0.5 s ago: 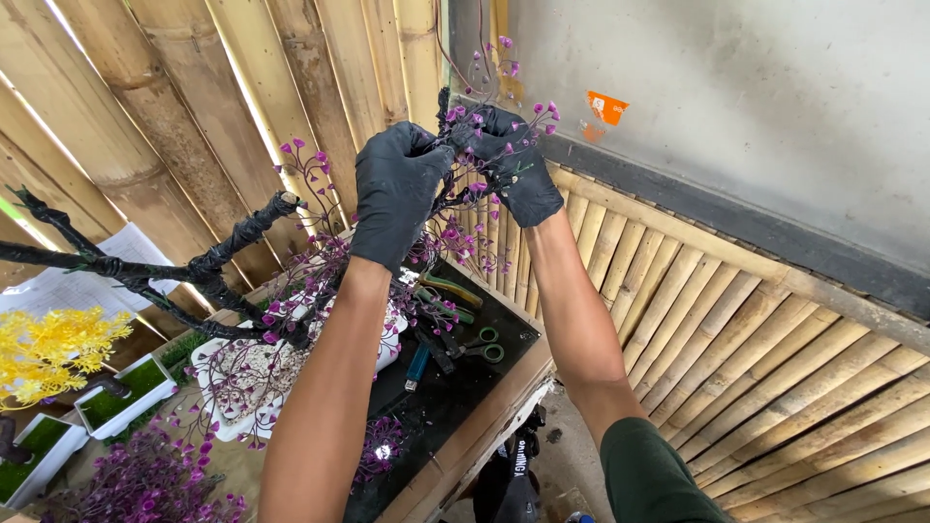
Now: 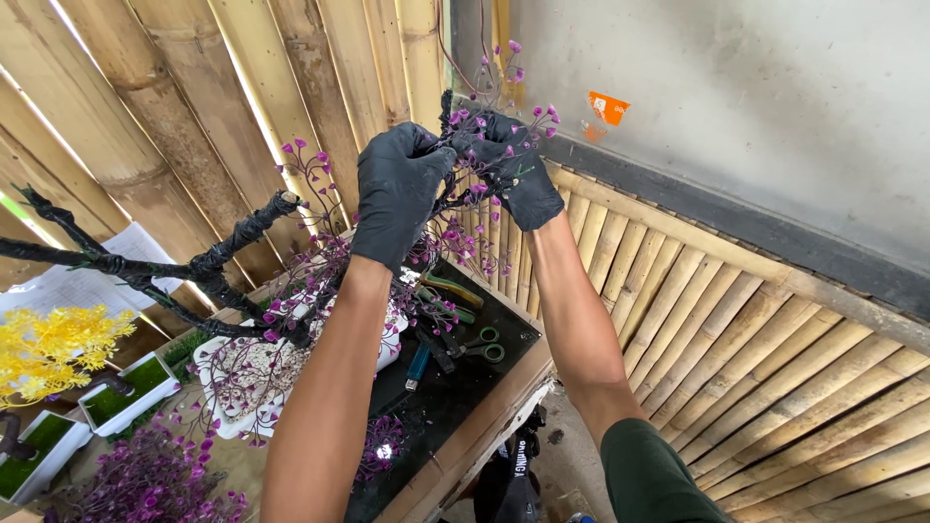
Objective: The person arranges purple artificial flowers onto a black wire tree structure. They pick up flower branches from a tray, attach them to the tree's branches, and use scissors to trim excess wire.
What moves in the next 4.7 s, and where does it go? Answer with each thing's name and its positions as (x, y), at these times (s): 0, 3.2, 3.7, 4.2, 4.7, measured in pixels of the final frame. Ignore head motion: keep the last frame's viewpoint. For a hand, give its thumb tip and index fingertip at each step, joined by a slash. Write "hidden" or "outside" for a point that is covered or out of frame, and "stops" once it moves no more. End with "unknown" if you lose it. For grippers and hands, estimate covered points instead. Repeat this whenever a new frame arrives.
purple flower sprig: (517, 134) (543, 137) stops
right hand: (450, 117)/(453, 106) (508, 334)/(498, 324) (511, 328)/(500, 324) (504, 331)/(497, 326) (422, 420)/(414, 412)

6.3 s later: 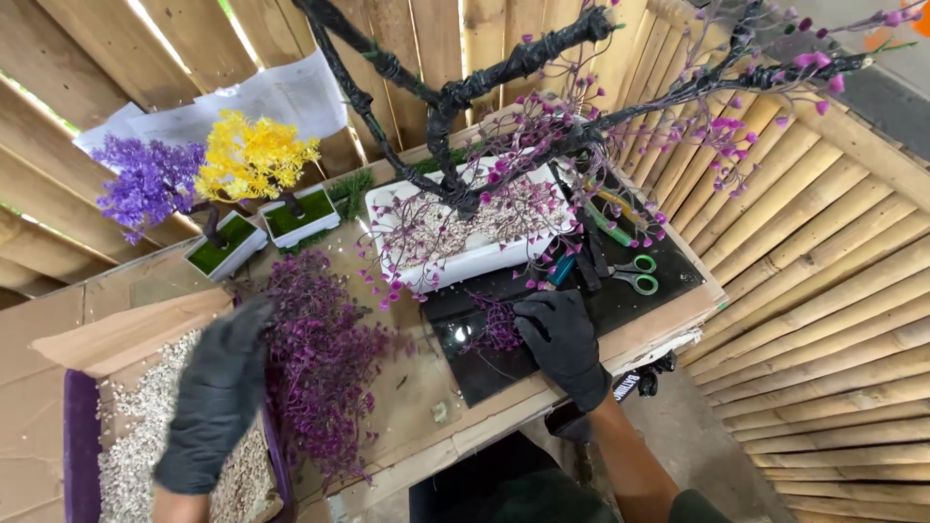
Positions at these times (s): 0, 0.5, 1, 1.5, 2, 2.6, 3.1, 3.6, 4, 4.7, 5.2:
purple flower sprig: hidden hidden hidden hidden hidden (315, 303) (428, 367) (430, 370) (421, 371) (438, 357) (449, 358)
purple flower sprig: hidden (239, 394) (281, 332) hidden hidden hidden hidden hidden hidden hidden hidden
left hand: (248, 339)/(271, 298) (222, 384)/(221, 376) (209, 344)/(196, 349) (285, 305)/(280, 289) (316, 268)/(305, 256) (291, 318)/(283, 310) (402, 381)/(403, 367) (403, 390)/(406, 371) (397, 396)/(403, 378) (461, 382)/(450, 391) (453, 376)/(453, 373)
right hand: (518, 319)/(518, 306) (520, 318)/(521, 305) (520, 315)/(522, 305) (517, 314)/(519, 304) (517, 314)/(519, 303) (514, 332)/(509, 320) (464, 366)/(458, 361) (478, 365)/(476, 359) (470, 358)/(467, 355) (480, 354)/(481, 366) (497, 342)/(487, 322)

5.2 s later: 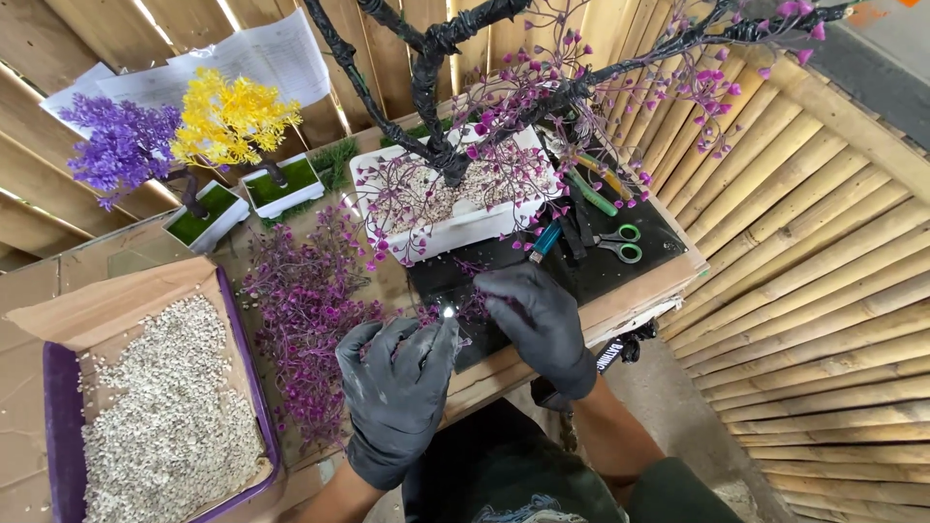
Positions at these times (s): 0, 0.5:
right hand: (490, 300)/(480, 280) (483, 333)/(474, 327)

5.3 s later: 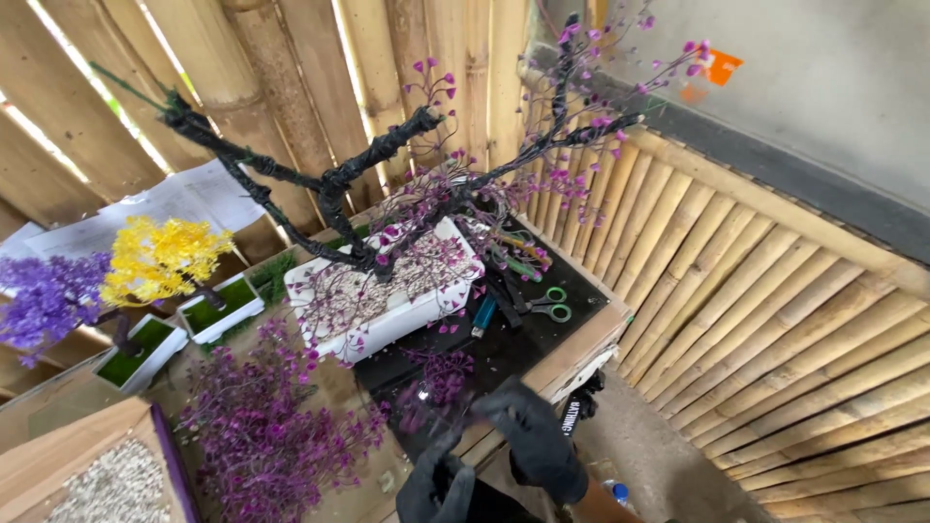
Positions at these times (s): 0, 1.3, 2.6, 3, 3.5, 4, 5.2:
purple flower sprig: (440, 414) (625, 311) outside outside outside outside (558, 14)
left hand: (470, 463)/(459, 433) (505, 434)/(496, 393) (557, 111)/(513, 15) (579, 100)/(526, 55) (553, 63)/(529, 61) (552, 75)/(548, 89) (554, 84)/(548, 90)
right hand: (491, 408)/(477, 404) (595, 352)/(595, 346) outside (578, 32)/(584, 14) (564, 41)/(557, 18) (573, 48)/outside (558, 38)/(553, 31)

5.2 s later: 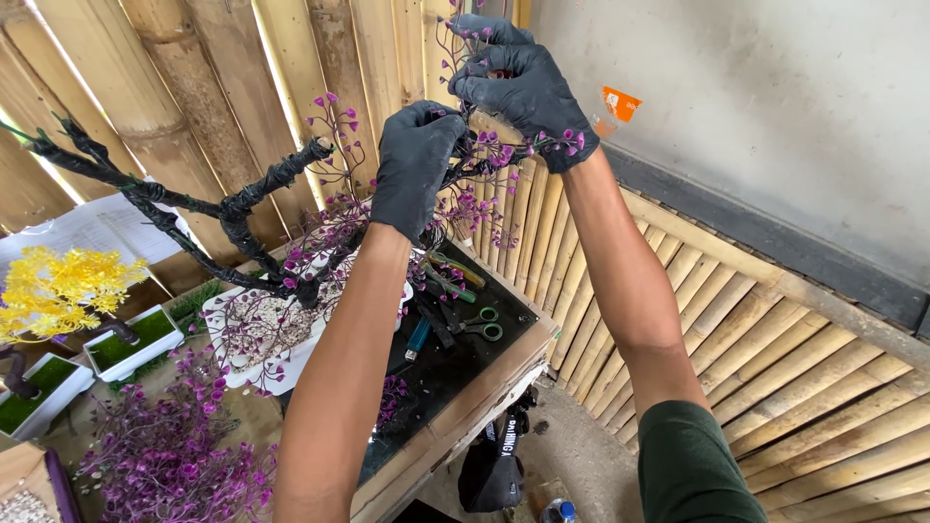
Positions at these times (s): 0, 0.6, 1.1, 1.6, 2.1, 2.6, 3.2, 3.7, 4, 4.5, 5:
purple flower sprig: (456, 58) (454, 59) (455, 56) (450, 41) (458, 32) (455, 37) (451, 48) (451, 55) (448, 54) stops
left hand: (460, 118)/(455, 123) (462, 116)/(459, 122) (466, 121)/(462, 128) (471, 123)/(467, 132) (468, 124)/(468, 119) (471, 125)/(470, 120) (475, 130)/(476, 129) (478, 133)/(481, 142) (476, 131)/(476, 140) (478, 140)/(476, 133) (475, 139)/(474, 130)
right hand: (457, 79)/(452, 72) (456, 82)/(453, 75) (458, 100)/(454, 95) (458, 94)/(451, 62) (466, 102)/(455, 53) (472, 108)/(458, 99) (464, 119)/(457, 111) (469, 125)/(462, 115) (468, 120)/(464, 115) (465, 121)/(460, 124) (468, 114)/(474, 123)

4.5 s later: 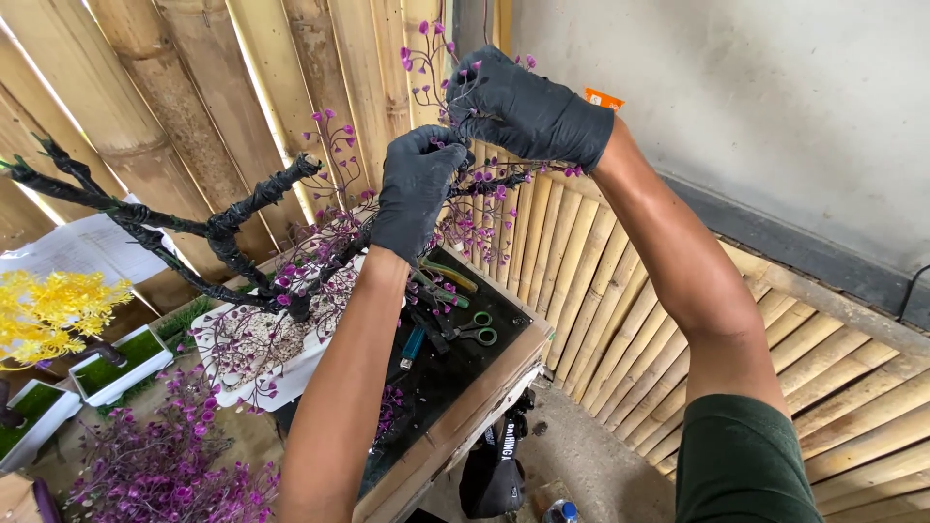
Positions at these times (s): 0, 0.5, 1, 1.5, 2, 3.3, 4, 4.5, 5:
purple flower sprig: (430, 70) (425, 65) (435, 60) (450, 54) (443, 57) (431, 78) (421, 93) (422, 80) (426, 82)
right hand: (451, 128)/(446, 131) (453, 121)/(460, 130) (465, 122)/(454, 114) (460, 129)/(461, 122) (458, 124)/(462, 112) (460, 132)/(439, 122) (463, 135)/(444, 120) (451, 132)/(455, 125) (452, 135)/(441, 128)

